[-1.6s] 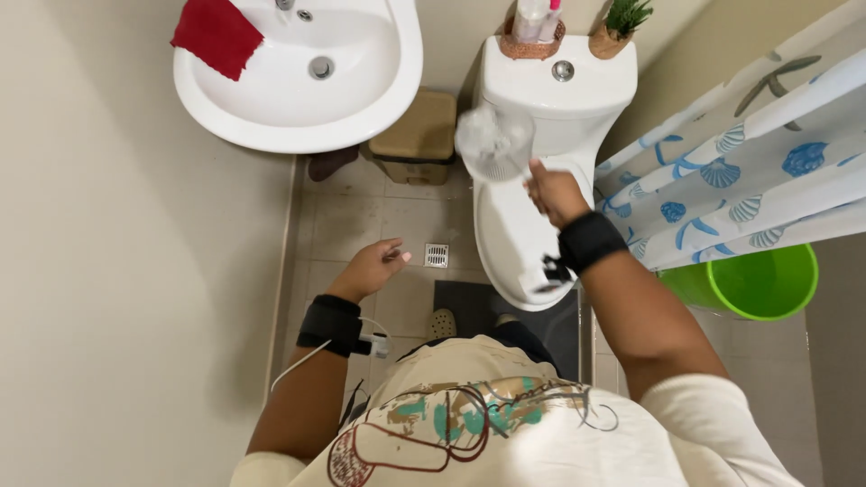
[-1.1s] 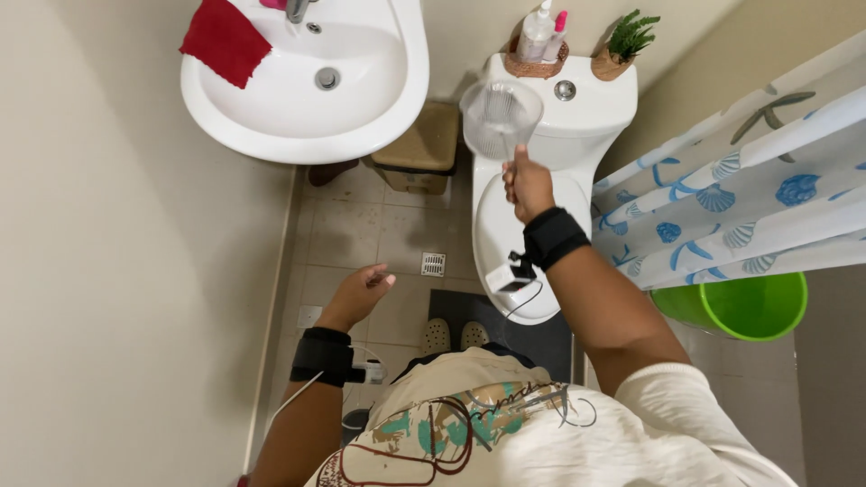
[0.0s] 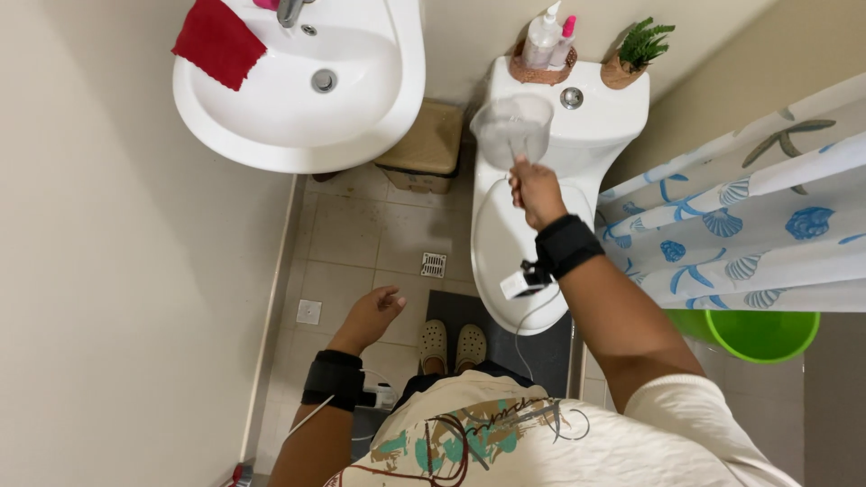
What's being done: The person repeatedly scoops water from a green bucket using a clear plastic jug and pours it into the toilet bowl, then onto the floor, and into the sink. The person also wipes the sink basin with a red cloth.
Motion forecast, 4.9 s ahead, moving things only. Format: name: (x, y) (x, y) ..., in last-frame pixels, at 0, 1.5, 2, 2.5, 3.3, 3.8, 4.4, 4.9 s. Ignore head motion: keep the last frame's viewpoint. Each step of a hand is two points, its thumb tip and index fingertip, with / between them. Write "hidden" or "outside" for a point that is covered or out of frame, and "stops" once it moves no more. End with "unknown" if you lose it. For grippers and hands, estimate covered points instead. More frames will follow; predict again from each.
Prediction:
clear plastic jug with long handle: (513, 131) (554, 253) (583, 243) (610, 282) (659, 384) (749, 384) (789, 335) (741, 316)
left hand: (403, 301)/(396, 290) (416, 304)/(411, 294) (420, 307)/(417, 296) (428, 303)/(426, 291) (556, 329)/(547, 315) (695, 379)/(680, 363) (678, 353)/(667, 345) (657, 342)/(648, 336)
right hand: (519, 156)/(513, 176) (563, 261)/(557, 280) (576, 264)/(582, 270) (596, 301)/(603, 309) (668, 406)/(657, 408) (746, 414)/(734, 411) (758, 352)/(757, 355) (725, 325)/(709, 332)

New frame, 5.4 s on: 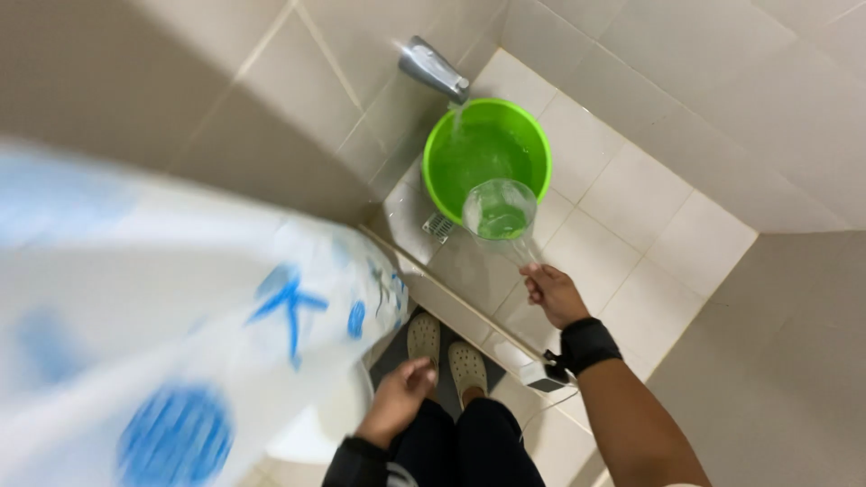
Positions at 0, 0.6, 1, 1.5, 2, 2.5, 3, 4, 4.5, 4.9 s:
clear plastic jug with long handle: (501, 214) (435, 394) (279, 452) (155, 478) outside outside outside outside (360, 445) (467, 368)
left hand: (432, 371)/(427, 358) outside/(343, 467) outside outside outside outside outside outside outside (368, 462)/(361, 439)
right hand: (532, 265)/(521, 273) (538, 429)/(529, 438) (343, 456)/(352, 465) (190, 480)/outside outside outside outside outside (381, 441)/(399, 445) (508, 382)/(507, 379)

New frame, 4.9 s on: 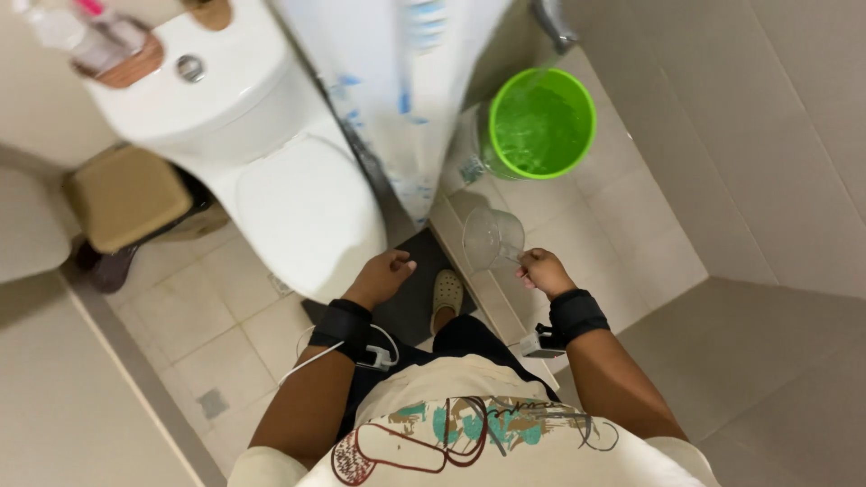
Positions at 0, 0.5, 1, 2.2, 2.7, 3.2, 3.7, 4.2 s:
clear plastic jug with long handle: (494, 239) (561, 164) (556, 139) (555, 165) (480, 216) (324, 278) (125, 392) (24, 402)
left hand: (413, 264)/(405, 255) (479, 241)/(470, 237) (479, 223)/(473, 222) (451, 227)/(441, 224) (359, 285)/(347, 279) (234, 394)/(232, 387) (132, 486)/(135, 473) outside/(95, 485)
right hand: (522, 254)/(518, 258) (561, 222)/(560, 226) (547, 163)/(555, 168) (581, 207)/(573, 235) (536, 236)/(550, 258) (382, 275)/(408, 286) (191, 382)/(223, 389) (70, 378)/(116, 376)

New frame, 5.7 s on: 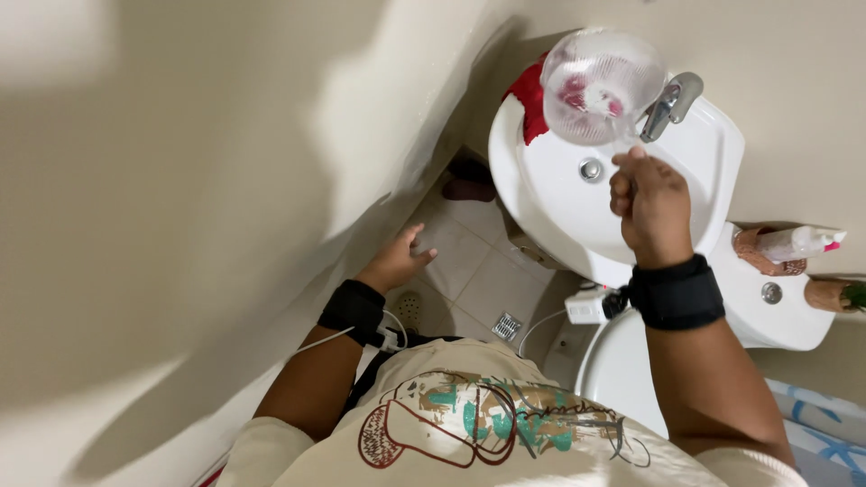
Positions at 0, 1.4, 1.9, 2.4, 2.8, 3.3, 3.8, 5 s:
clear plastic jug with long handle: (602, 88) (547, 108) (471, 203) (549, 66) (574, 102) (529, 212) (541, 361) (552, 439)
left hand: (435, 254)/(418, 226) (457, 277)/(444, 252) (456, 278)/(445, 255) (448, 269)/(437, 250) (460, 276)/(451, 256) (478, 308)/(463, 278) (473, 367)/(451, 339) (432, 445)/(421, 414)
right hand: (640, 148)/(620, 162) (605, 159)/(593, 168) (562, 204)/(543, 219) (616, 106)/(586, 109) (635, 168)/(600, 172) (624, 276)/(586, 277) (607, 382)/(594, 390) (595, 459)/(578, 461)

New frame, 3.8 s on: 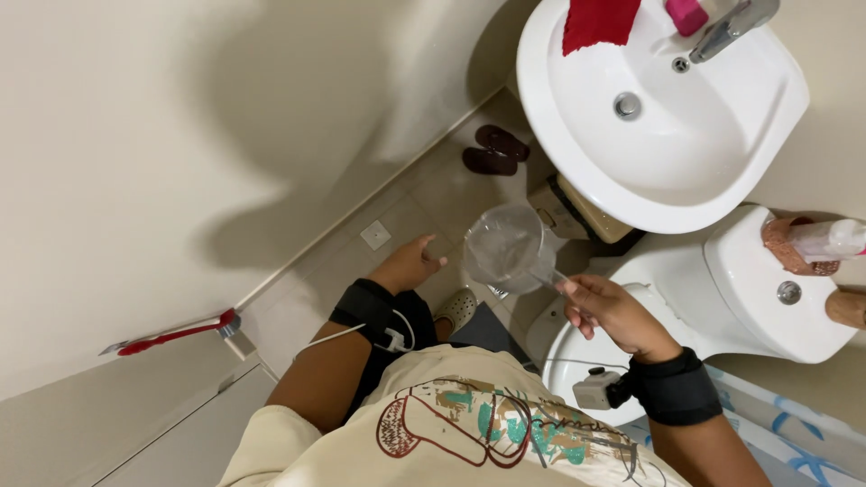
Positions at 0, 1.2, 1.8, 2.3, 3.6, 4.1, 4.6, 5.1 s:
clear plastic jug with long handle: (510, 250) (504, 344) outside outside outside outside outside outside
left hand: (445, 262)/(432, 235) (385, 322)/(384, 297) (494, 411)/(497, 382) outside outside outside outside outside
right hand: (571, 281)/(558, 293) (541, 370)/(524, 372) outside outside outside outside outside outside

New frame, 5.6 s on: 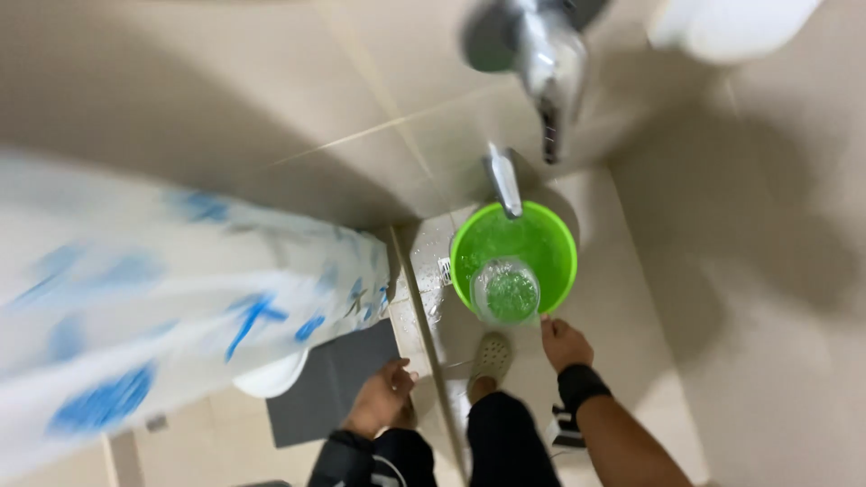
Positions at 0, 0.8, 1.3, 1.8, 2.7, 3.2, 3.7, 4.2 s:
clear plastic jug with long handle: (506, 294) (313, 449) outside outside outside (69, 442) (2, 342) outside
left hand: (412, 377)/(406, 364) outside/(232, 475) outside outside outside outside outside outside/(0, 471)
right hand: (545, 317)/(548, 328) (354, 440)/(388, 448) outside outside outside (91, 464)/(107, 467) (28, 365)/(48, 363) outside/(12, 355)

